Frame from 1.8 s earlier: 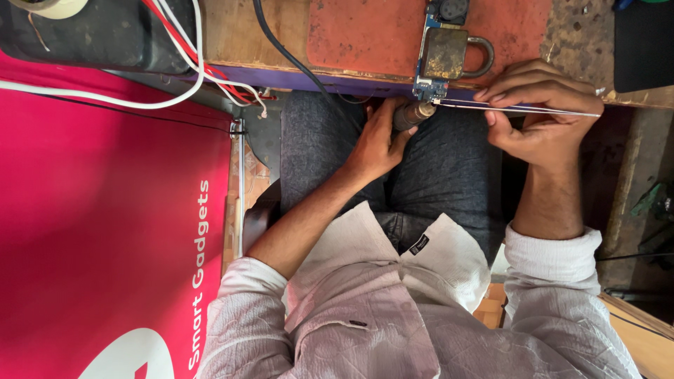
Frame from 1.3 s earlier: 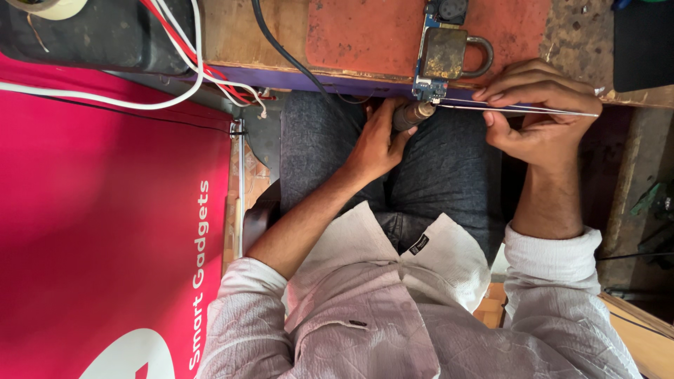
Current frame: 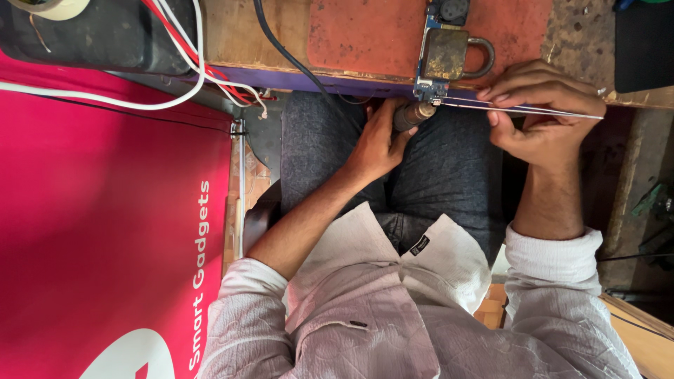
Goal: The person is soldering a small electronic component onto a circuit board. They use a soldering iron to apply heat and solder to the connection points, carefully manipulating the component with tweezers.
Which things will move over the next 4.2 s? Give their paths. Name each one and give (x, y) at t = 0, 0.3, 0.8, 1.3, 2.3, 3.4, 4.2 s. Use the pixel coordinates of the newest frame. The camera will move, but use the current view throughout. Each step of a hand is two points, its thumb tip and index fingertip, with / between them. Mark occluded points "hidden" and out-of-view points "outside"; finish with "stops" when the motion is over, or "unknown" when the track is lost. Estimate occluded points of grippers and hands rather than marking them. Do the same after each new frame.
long metal tweezers: (523, 109) (519, 112) (520, 110) (519, 109) (522, 110) (518, 112) (541, 99)
tiny silver connector component: (437, 101) (437, 101) (437, 101) (437, 101) (437, 101) (437, 102) (450, 96)
right hand: (482, 106)/(501, 96) (481, 111)/(498, 100) (480, 108)/(496, 98) (478, 108)/(495, 97) (482, 105)/(499, 100) (479, 110)/(496, 100) (506, 97)/(525, 87)

